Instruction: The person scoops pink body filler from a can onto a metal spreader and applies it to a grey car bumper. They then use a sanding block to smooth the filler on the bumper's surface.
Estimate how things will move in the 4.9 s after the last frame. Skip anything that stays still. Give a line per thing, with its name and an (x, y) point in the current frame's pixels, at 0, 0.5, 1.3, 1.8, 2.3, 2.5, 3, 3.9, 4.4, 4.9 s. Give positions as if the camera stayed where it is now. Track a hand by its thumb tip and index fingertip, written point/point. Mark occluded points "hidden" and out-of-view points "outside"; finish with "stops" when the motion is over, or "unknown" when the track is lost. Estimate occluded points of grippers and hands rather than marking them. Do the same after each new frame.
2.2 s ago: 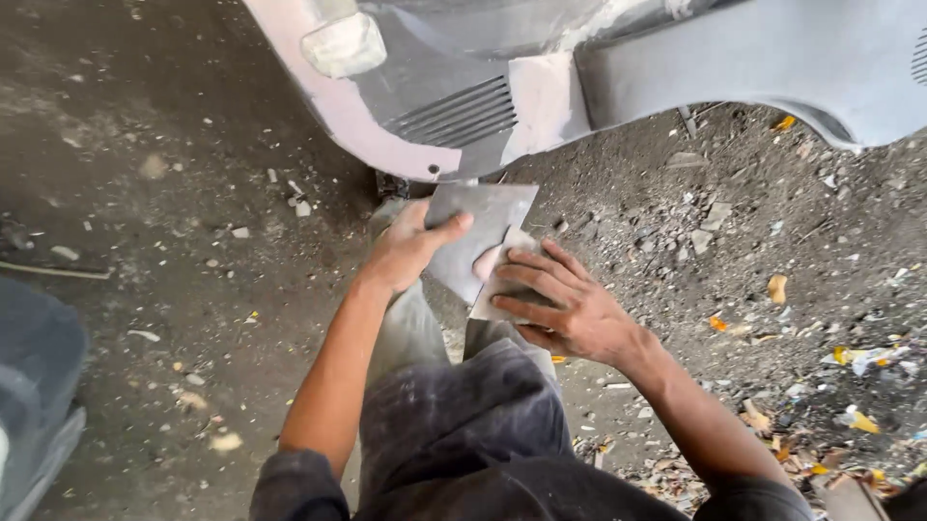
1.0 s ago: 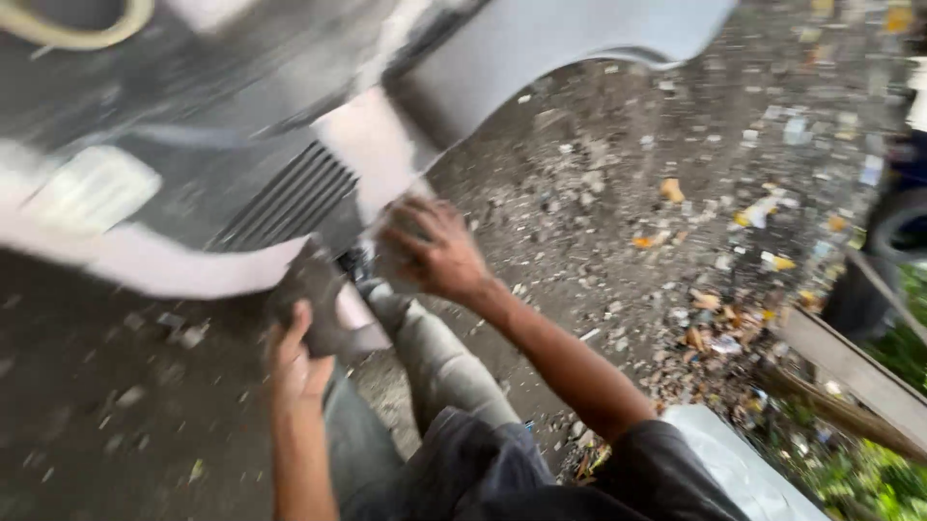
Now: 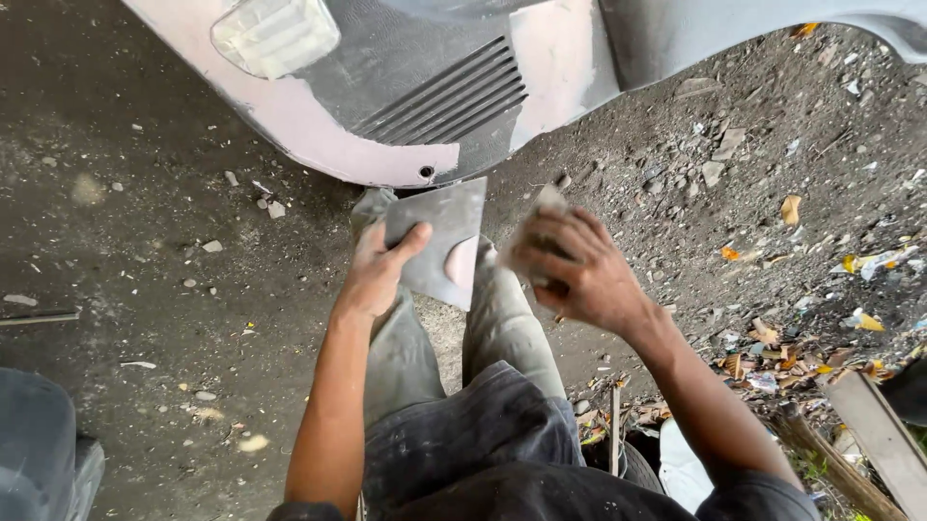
large metal spreader with pink filler: (442, 240) (439, 223) (436, 223) (434, 228) (438, 223) (435, 222) (433, 222) (460, 231) (467, 222) (493, 196)
small metal spreader: (536, 236) (531, 167) (530, 130) (539, 197) (537, 122) (535, 121) (532, 175) (568, 129) (587, 178) (585, 223)
left hand: (430, 232)/(436, 218) (413, 218)/(421, 203) (412, 216)/(425, 200) (413, 218)/(426, 203) (417, 217)/(430, 203) (413, 217)/(425, 206) (412, 214)/(422, 202) (437, 223)/(445, 212) (444, 218)/(452, 210) (475, 186)/(484, 184)
right hand: (532, 289)/(511, 262) (504, 206)/(514, 166) (509, 182)/(508, 139) (516, 226)/(525, 188) (518, 178)/(517, 132) (515, 177)/(513, 133) (512, 210)/(518, 175) (547, 189)/(549, 146) (566, 217)/(564, 183) (575, 279)/(567, 244)

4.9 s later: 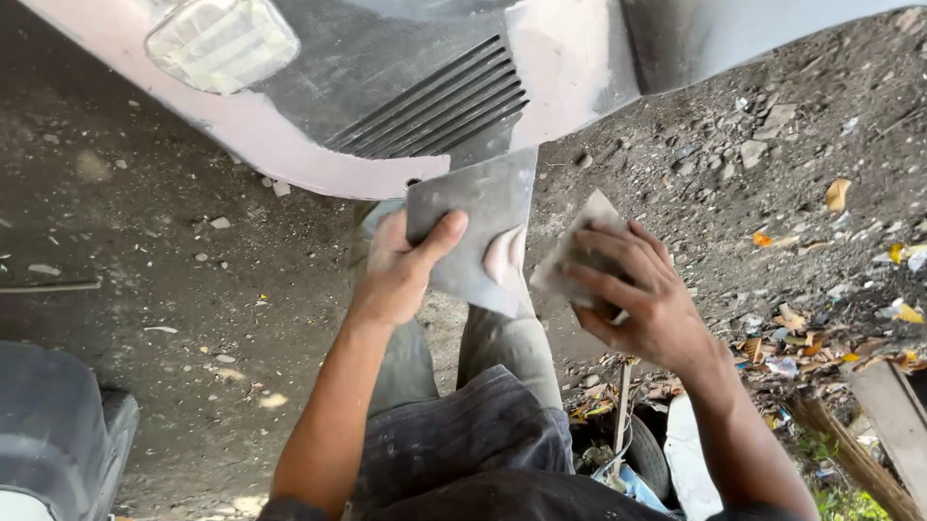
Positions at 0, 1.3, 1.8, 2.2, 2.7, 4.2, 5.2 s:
large metal spreader with pink filler: (477, 229) (434, 247) (461, 261) (433, 247) (447, 251) (424, 253) (540, 244)
small metal spreader: (582, 253) (577, 193) (558, 284) (561, 110) (600, 207) (593, 184) (591, 332)
left hand: (454, 222)/(469, 211) (410, 241)/(420, 232) (432, 249)/(444, 236) (410, 243)/(422, 230) (428, 249)/(441, 243) (407, 257)/(411, 233) (521, 272)/(513, 259)
right hand: (568, 311)/(560, 278) (558, 238)/(566, 182) (538, 344)/(531, 296) (538, 178)/(553, 111) (570, 251)/(581, 204) (575, 225)/(598, 166) (584, 361)/(568, 312)

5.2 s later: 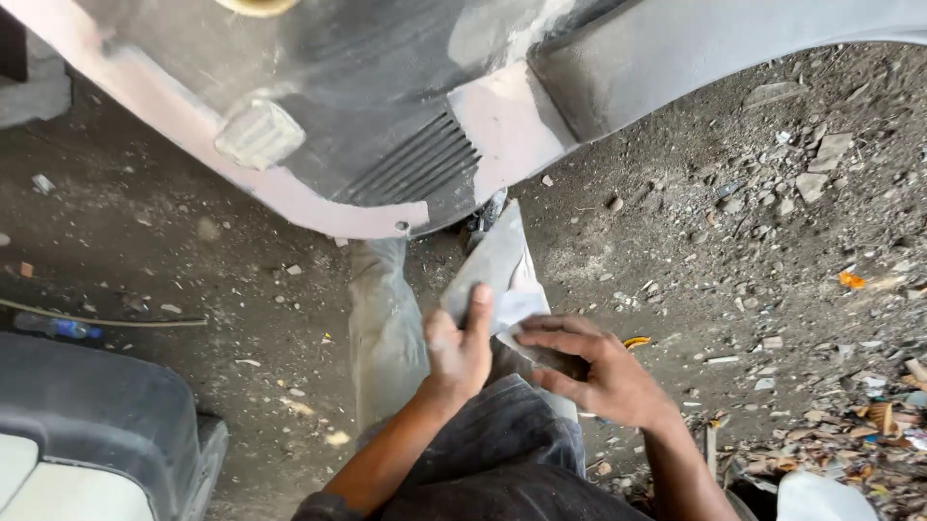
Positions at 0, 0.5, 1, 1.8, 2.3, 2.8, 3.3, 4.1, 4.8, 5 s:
large metal spreader with pink filler: (494, 271) (369, 219) (287, 272) (216, 21) (217, 44) (231, 47) (226, 45) stops
small metal spreader: (542, 347) (420, 305) (416, 289) (410, 267) (517, 110) (511, 115) (477, 130) (522, 112) (534, 140) (531, 139)
left hand: (475, 294)/(474, 284) (343, 213)/(363, 210) (235, 223)/(265, 223) outside/(235, 3) (196, 19)/(233, 45) (214, 25)/(242, 52) (211, 22)/(237, 48) stops
right hand: (535, 373)/(522, 330) (401, 354)/(402, 318) (362, 367)/(353, 322) (405, 304)/(427, 251) (505, 149)/(526, 80) (493, 160)/(515, 89) (455, 162)/(486, 92) (502, 156)/(522, 81) (527, 177)/(543, 110) (514, 172)/(531, 112)

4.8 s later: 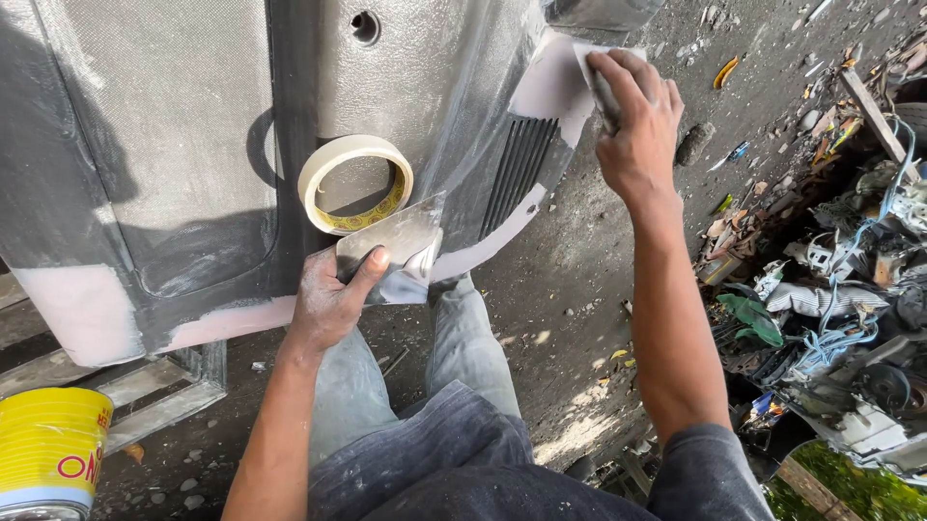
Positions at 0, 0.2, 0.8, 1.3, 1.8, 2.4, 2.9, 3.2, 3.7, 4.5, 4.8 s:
large metal spreader with pink filler: (394, 253) (395, 254) (396, 254) (468, 271) (740, 281) outside outside outside outside outside outside
small metal spreader: (604, 82) (593, 79) (613, 190) (644, 278) (759, 255) (903, 213) outside outside outside outside outside
left hand: (384, 255)/(390, 244) (385, 255)/(389, 244) (385, 259)/(393, 248) (469, 281)/(470, 269) (739, 285)/(731, 264) outside/(911, 165) outside outside outside outside outside
right hand: (618, 113)/(596, 56) (596, 113)/(580, 61) (615, 217)/(608, 169) (640, 301)/(642, 275) (746, 291)/(743, 274) (865, 248)/(897, 245) outside outside outside outside outside

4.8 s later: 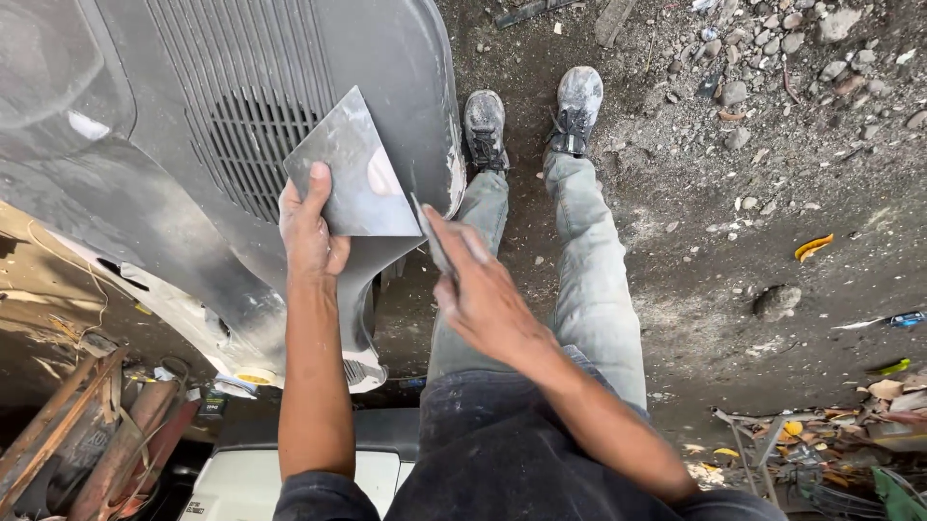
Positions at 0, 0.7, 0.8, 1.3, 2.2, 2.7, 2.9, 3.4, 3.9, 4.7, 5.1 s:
large metal spreader with pink filler: (352, 174) (358, 176) (358, 176) (357, 177) (359, 175) (356, 179) (417, 229) (488, 283) (348, 166) (352, 155) (353, 153)
small metal spreader: (435, 240) (468, 168) (463, 164) (466, 206) (469, 162) (490, 198) (573, 233) (591, 296) (523, 248) (462, 222) (474, 238)
left hand: (320, 167)/(326, 152) (326, 167)/(337, 161) (326, 168)/(339, 163) (325, 164)/(336, 161) (327, 165)/(341, 161) (326, 168)/(340, 167) (388, 221)/(393, 226) (469, 261)/(479, 254) (315, 160)/(328, 143) (324, 139)/(335, 122) (328, 136)/(338, 121)
right hand: (453, 273)/(443, 194) (472, 207)/(470, 120) (469, 208)/(469, 122) (483, 238)/(471, 156) (476, 201)/(468, 114) (510, 236)/(486, 159) (592, 261)/(570, 214) (615, 328)/(564, 308) (525, 284)/(522, 232) (426, 266)/(461, 192) (467, 269)/(493, 208)

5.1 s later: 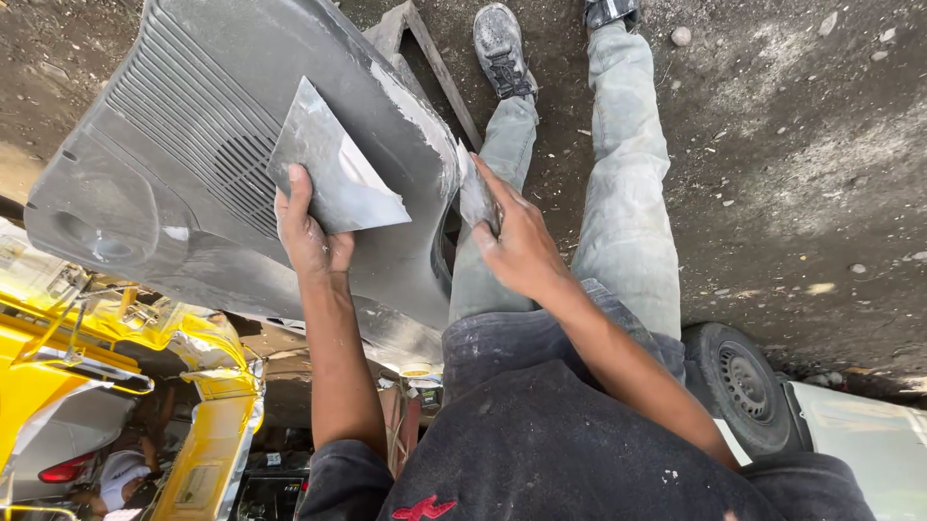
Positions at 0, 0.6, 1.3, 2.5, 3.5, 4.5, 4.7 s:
large metal spreader with pink filler: (330, 169) (333, 169) (332, 168) (331, 169) (597, 215) (535, 291) (547, 290)
small metal spreader: (475, 191) (461, 185) (471, 175) (482, 239) (603, 290) (645, 273) (601, 307)
left hand: (295, 168)/(306, 148) (296, 169)/(307, 149) (294, 169)/(306, 149) (294, 171)/(306, 151) (589, 247)/(588, 207) (497, 297)/(514, 269) (512, 290)/(531, 265)
right hand: (485, 225)/(479, 151) (448, 235)/(466, 154) (482, 221)/(471, 145) (500, 261)/(477, 206) (600, 313)/(584, 287) (694, 327)/(631, 310) (661, 362)/(594, 348)

